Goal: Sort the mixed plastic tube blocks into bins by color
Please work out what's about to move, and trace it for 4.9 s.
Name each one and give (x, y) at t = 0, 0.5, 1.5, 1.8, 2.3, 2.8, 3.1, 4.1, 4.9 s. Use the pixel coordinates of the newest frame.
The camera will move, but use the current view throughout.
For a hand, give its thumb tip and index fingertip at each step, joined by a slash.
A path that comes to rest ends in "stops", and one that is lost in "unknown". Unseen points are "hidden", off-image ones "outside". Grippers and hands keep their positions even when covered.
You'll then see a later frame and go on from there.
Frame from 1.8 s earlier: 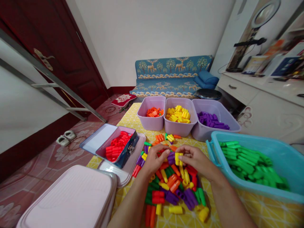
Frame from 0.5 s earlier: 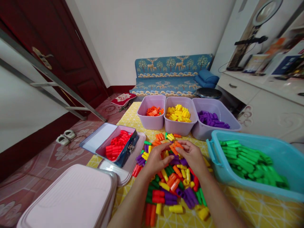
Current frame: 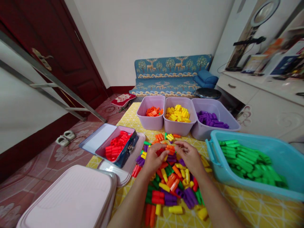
orange tube block: (170, 149) (150, 116) hidden hidden hidden hidden hidden hidden hidden
purple tube block: (171, 159) (171, 159) (174, 150) (173, 150) hidden hidden hidden hidden hidden
yellow tube block: hidden hidden hidden hidden (178, 155) (176, 155) (175, 149) (183, 118) hidden
yellow tube block: hidden (165, 156) (166, 149) (164, 149) (165, 149) (165, 151) (166, 150) (165, 145) (176, 144)
left hand: (169, 150)/(169, 148) (149, 118)/(147, 114) (167, 154)/(170, 144) (166, 151)/(170, 145) (167, 152)/(169, 145) (169, 153)/(170, 147) (167, 151)/(170, 145) (163, 143)/(162, 138) (160, 156)/(159, 148)
right hand: (175, 147)/(174, 144) (177, 145)/(175, 144) (172, 155)/(170, 145) (174, 154)/(172, 148) (190, 139)/(191, 132) (180, 159)/(173, 149) (178, 154)/(173, 145) (187, 139)/(188, 131) (178, 147)/(177, 142)

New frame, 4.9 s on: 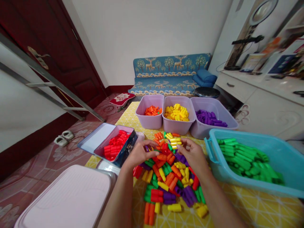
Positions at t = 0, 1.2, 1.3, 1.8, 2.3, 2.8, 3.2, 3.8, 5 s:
orange tube block: hidden (163, 144) (166, 146) (169, 147) (158, 133) hidden hidden hidden hidden
red tube block: hidden hidden hidden (160, 161) (160, 161) (160, 161) (162, 158) (159, 146) (158, 148)
left hand: (159, 155)/(159, 147) (161, 143)/(162, 148) (163, 144)/(164, 151) (166, 145)/(170, 147) (157, 135)/(156, 131) (161, 135)/(161, 129) (162, 164)/(165, 157) (159, 142)/(161, 139) (165, 149)/(164, 144)
right hand: (177, 146)/(177, 141) (175, 143)/(175, 136) (170, 147)/(169, 142) (172, 145)/(172, 149) (173, 145)/(171, 146) (175, 145)/(172, 145) (171, 157)/(161, 145) (172, 144)/(170, 141) (170, 150)/(169, 145)

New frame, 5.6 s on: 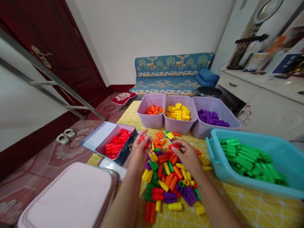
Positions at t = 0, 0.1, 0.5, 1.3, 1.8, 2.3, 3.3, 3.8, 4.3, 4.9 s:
red tube block: (143, 138) (131, 136) hidden hidden hidden hidden hidden hidden hidden hidden
red tube block: (174, 146) (173, 145) (172, 145) (170, 147) (124, 132) hidden hidden hidden hidden hidden
orange tube block: hidden hidden hidden hidden hidden hidden (169, 154) (168, 151) (163, 144) (158, 147)
left hand: (148, 138)/(148, 133) (131, 134)/(132, 128) (107, 141)/(124, 129) (165, 148)/(164, 136) (129, 136)/(127, 128) (124, 135)/(128, 128) (166, 161)/(172, 146) (167, 157)/(170, 144) (169, 149)/(169, 146) (170, 149)/(165, 143)
right hand: (172, 148)/(172, 144) (174, 145)/(174, 142) (175, 145)/(175, 141) (172, 146)/(173, 142) (174, 144)/(172, 141) (179, 142)/(176, 140) (174, 157)/(170, 145) (174, 157)/(169, 144) (170, 149)/(170, 145) (168, 151)/(166, 147)

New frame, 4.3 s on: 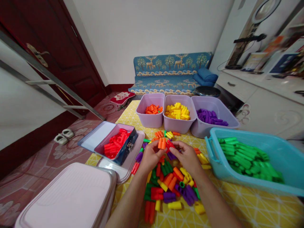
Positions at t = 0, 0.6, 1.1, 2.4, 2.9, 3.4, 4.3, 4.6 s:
orange tube block: (162, 144) (158, 146) (155, 147) hidden hidden hidden hidden hidden
red tube block: (170, 144) (166, 143) (163, 145) hidden hidden hidden hidden hidden
purple tube block: (172, 155) (175, 150) (179, 150) (178, 155) hidden hidden hidden hidden
green tube block: hidden hidden hidden hidden hidden (172, 153) (169, 149) (191, 135)
left hand: (169, 149)/(168, 146) (169, 148)/(164, 143) (166, 149)/(162, 145) (157, 145)/(154, 137) (166, 158)/(171, 143) (167, 151)/(167, 142) (165, 154)/(172, 142) (168, 153)/(170, 145)
right hand: (170, 148)/(169, 145) (167, 151)/(166, 147) (173, 150)/(170, 148) (180, 149)/(180, 143) (172, 156)/(170, 144) (170, 154)/(170, 144) (169, 152)/(165, 147) (188, 138)/(184, 136)

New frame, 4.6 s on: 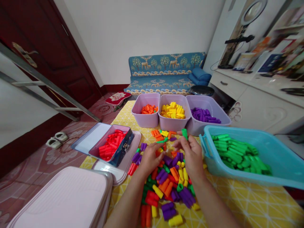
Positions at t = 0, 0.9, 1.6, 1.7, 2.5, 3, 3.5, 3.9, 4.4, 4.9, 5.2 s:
green tube block: (185, 134) (224, 134) hidden hidden hidden hidden hidden hidden hidden hidden hidden
orange tube block: hidden hidden hidden hidden (171, 153) (173, 151) (186, 133) (168, 145) (165, 147) (167, 148) (164, 151)
left hand: (164, 152)/(166, 144) (164, 152)/(167, 147) (165, 152)/(167, 147) (165, 152)/(167, 147) (162, 156)/(165, 141) (160, 155)/(166, 141) (161, 155)/(166, 144) (160, 153)/(159, 146) (165, 151)/(166, 142) (163, 148)/(164, 154) (159, 144)/(161, 153)
right hand: (182, 137)/(179, 134) (231, 135)/(210, 135) (230, 136)/(211, 133) (222, 134)/(205, 133) (171, 156)/(164, 142) (168, 149)/(165, 144) (184, 136)/(184, 132) (169, 149)/(168, 148) (167, 151)/(165, 149) (165, 149)/(163, 147) (166, 150)/(164, 150)

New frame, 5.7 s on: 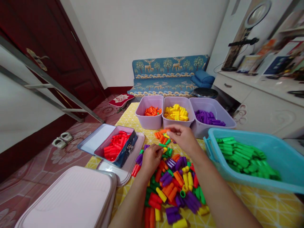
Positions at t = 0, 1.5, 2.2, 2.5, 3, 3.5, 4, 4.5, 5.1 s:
bunch of mixed tube blocks: (163, 138) (171, 138) hidden hidden hidden hidden hidden hidden hidden
left hand: (162, 149)/(164, 150) (168, 141)/(168, 135) (158, 130)/(158, 123) (151, 122)/(152, 112) (150, 125)/(153, 123) (166, 160)/(168, 147) (165, 160)/(166, 146) (165, 154)/(166, 152) (163, 152)/(162, 151)
right hand: (167, 133)/(164, 127) (172, 143)/(172, 133) (173, 155)/(170, 149) (172, 155)/(170, 149) (172, 154)/(170, 148) (174, 157)/(168, 147) (170, 155)/(167, 151) (169, 151)/(169, 148) (169, 152)/(168, 145)

